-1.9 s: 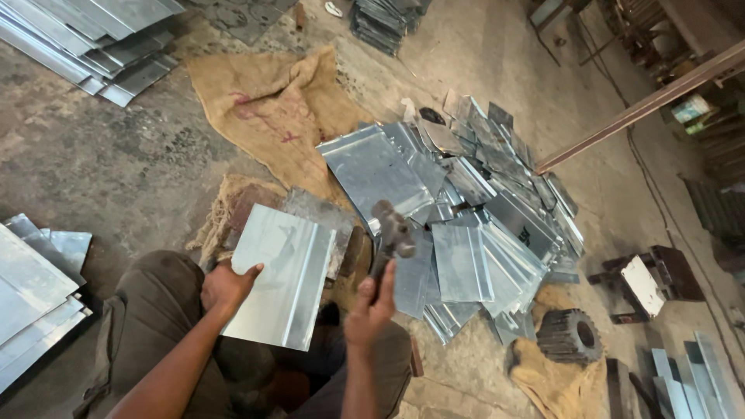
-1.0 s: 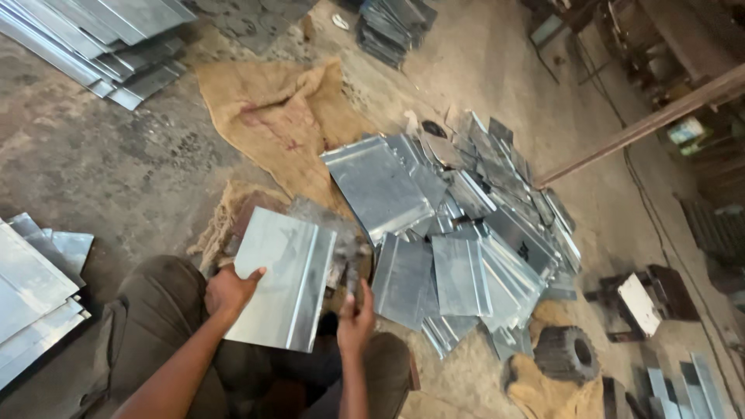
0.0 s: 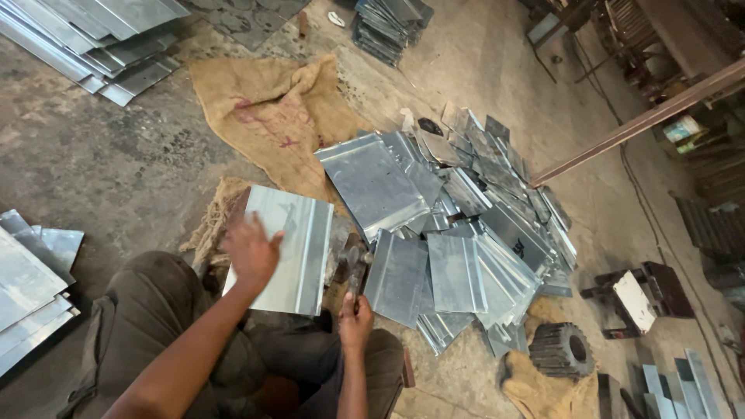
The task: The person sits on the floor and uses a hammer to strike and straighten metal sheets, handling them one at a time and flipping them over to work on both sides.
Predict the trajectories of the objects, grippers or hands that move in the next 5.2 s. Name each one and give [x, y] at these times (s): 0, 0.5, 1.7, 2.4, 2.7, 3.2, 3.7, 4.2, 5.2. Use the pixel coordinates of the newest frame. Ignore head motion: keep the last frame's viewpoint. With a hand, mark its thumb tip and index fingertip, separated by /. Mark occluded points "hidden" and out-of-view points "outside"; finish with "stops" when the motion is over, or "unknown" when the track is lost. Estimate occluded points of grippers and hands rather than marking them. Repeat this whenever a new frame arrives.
ball-peen hammer: [356, 275] [391, 248] [370, 252] [377, 256] [402, 269] [409, 255] [375, 257] [365, 266] [403, 263]
ridged metal sheet with black logo: [281, 250] [281, 242] [280, 233] [279, 234] [282, 231] [286, 227] [284, 219] [283, 225] [287, 220]
left hand: [285, 233]/[257, 217] [311, 225]/[303, 200] [308, 218]/[305, 197] [309, 219]/[299, 197] [305, 231]/[294, 207] [308, 228]/[295, 203] [307, 221]/[296, 195] [307, 224]/[294, 197] [306, 236]/[297, 210]
right hand: [351, 293]/[347, 306] [373, 265]/[370, 272] [359, 272]/[350, 283] [366, 274]/[360, 282] [378, 272]/[369, 274] [381, 271]/[374, 281] [363, 279]/[353, 287] [363, 283]/[349, 297] [380, 280]/[367, 284]

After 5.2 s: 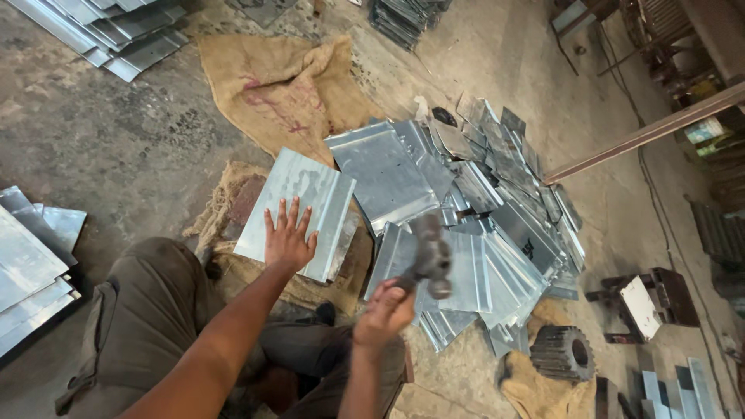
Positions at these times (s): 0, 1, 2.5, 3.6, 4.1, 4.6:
ball-peen hammer: [417, 272] [383, 270] [365, 271] [345, 276] [352, 280] [374, 276]
ridged metal sheet with black logo: [296, 214] [294, 206] [296, 199] [291, 213] [286, 250] [286, 270]
left hand: [315, 233]/[307, 204] [315, 219]/[307, 191] [315, 215]/[307, 189] [311, 236]/[304, 209] [302, 272]/[288, 240] [273, 292]/[227, 258]
right hand: [392, 289]/[377, 291] [378, 294]/[361, 301] [352, 291]/[349, 288] [343, 292]/[336, 296] [347, 297]/[339, 306] [358, 297]/[352, 300]

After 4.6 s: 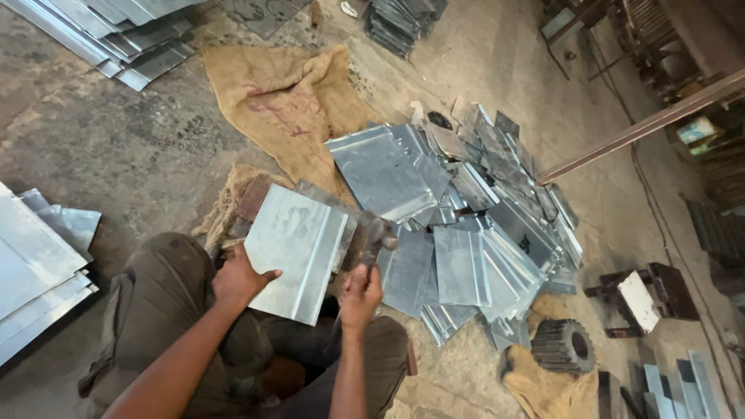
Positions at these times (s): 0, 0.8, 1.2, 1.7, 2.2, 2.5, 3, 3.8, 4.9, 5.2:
ball-peen hammer: [371, 251] [366, 249] [353, 258] [367, 270] [373, 292] [377, 295] [375, 294] [379, 261] [349, 235] [364, 237]
ridged metal sheet with black logo: [292, 254] [279, 267] [283, 288] [280, 282] [310, 219] [330, 231] [292, 241] [268, 231] [279, 255] [280, 254]
left hand: [281, 273]/[238, 246] [270, 290]/[223, 269] [272, 308]/[226, 289] [256, 284]/[229, 285] [281, 227]/[267, 219] [298, 239]/[303, 234] [244, 235]/[231, 216] [252, 246]/[228, 227] [258, 265]/[237, 253] [258, 262]/[238, 250]
right hand: [359, 270]/[353, 275] [362, 268]/[351, 275] [351, 269]/[346, 280] [367, 279]/[359, 284] [377, 292]/[366, 297] [379, 290]/[367, 294] [378, 293]/[367, 295] [377, 283]/[361, 283] [346, 254]/[342, 262] [352, 265]/[347, 267]

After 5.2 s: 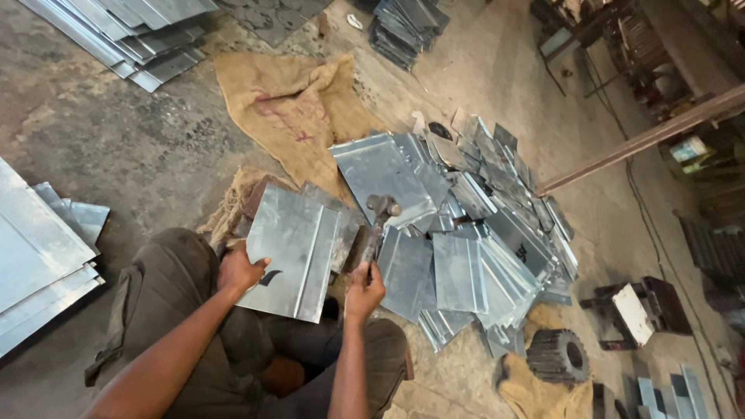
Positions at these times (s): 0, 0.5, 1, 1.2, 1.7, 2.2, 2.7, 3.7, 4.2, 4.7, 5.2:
ball-peen hammer: [374, 237] [367, 246] [386, 240] [340, 254] [339, 253] [344, 255] [341, 249] [347, 255] [358, 259] [347, 249] [350, 255]
ridged metal sheet with black logo: [290, 253] [288, 251] [288, 240] [287, 240] [290, 228] [293, 221] [292, 200] [285, 190] [288, 201] [296, 210] [296, 215]
left hand: [269, 260]/[249, 247] [267, 260]/[248, 250] [267, 249]/[246, 239] [266, 248]/[247, 238] [269, 236]/[248, 225] [273, 230]/[249, 215] [273, 209]/[252, 196] [269, 200]/[244, 197] [270, 209]/[247, 201] [276, 217]/[253, 188] [275, 222]/[252, 185]
right hand: [361, 265]/[356, 267] [357, 281]/[355, 280] [368, 278]/[363, 275] [347, 277]/[345, 282] [344, 276]/[340, 279] [348, 279]/[343, 287] [347, 273]/[343, 278] [342, 281]/[346, 276] [347, 290]/[349, 283] [343, 283]/[349, 273] [344, 285]/[351, 276]

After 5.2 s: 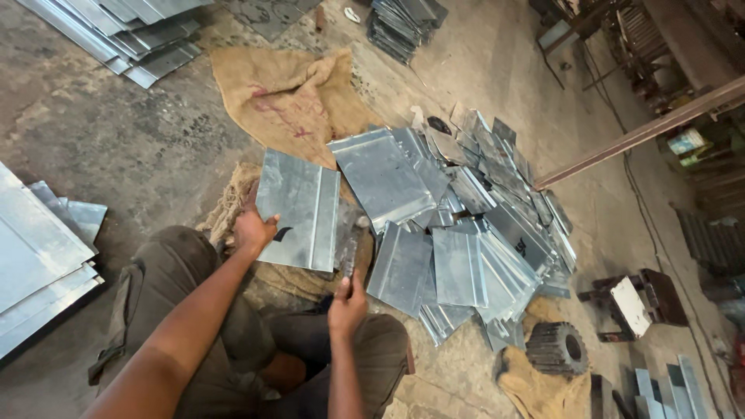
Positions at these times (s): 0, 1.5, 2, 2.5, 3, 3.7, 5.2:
ball-peen hammer: [350, 250] [343, 269] [353, 263] [354, 249] [348, 247] [381, 251] [591, 288]
ridged metal sheet with black logo: [297, 211] [298, 239] [297, 238] [294, 256] [290, 254] [301, 265] [303, 264]
left hand: [276, 218]/[253, 181] [278, 241]/[256, 235] [277, 243]/[255, 235] [274, 262]/[250, 254] [272, 264]/[248, 254] [280, 272]/[261, 259] [280, 265]/[261, 256]
right hand: [345, 280]/[351, 271] [348, 292]/[355, 282] [352, 290]/[362, 282] [356, 264]/[366, 257] [349, 265]/[359, 257] [374, 274]/[364, 283] [633, 339]/[617, 277]

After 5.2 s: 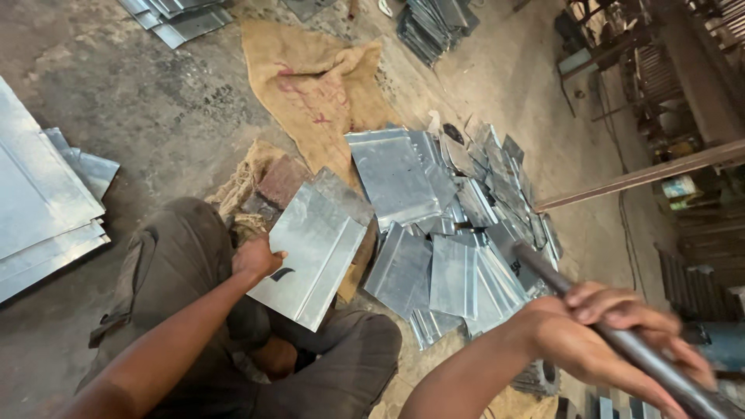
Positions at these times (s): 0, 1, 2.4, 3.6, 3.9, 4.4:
ball-peen hammer: [629, 343] [593, 325] [597, 303] [426, 215] [395, 226] [401, 222]
ridged metal sheet with black logo: [309, 255] [309, 252] [310, 249] [310, 240] [311, 248] [309, 253]
right hand: [670, 405]/[656, 336] [568, 320]/[545, 284] [568, 313]/[540, 283] [404, 245]/[393, 252] [374, 247]/[371, 255] [378, 245]/[373, 249]

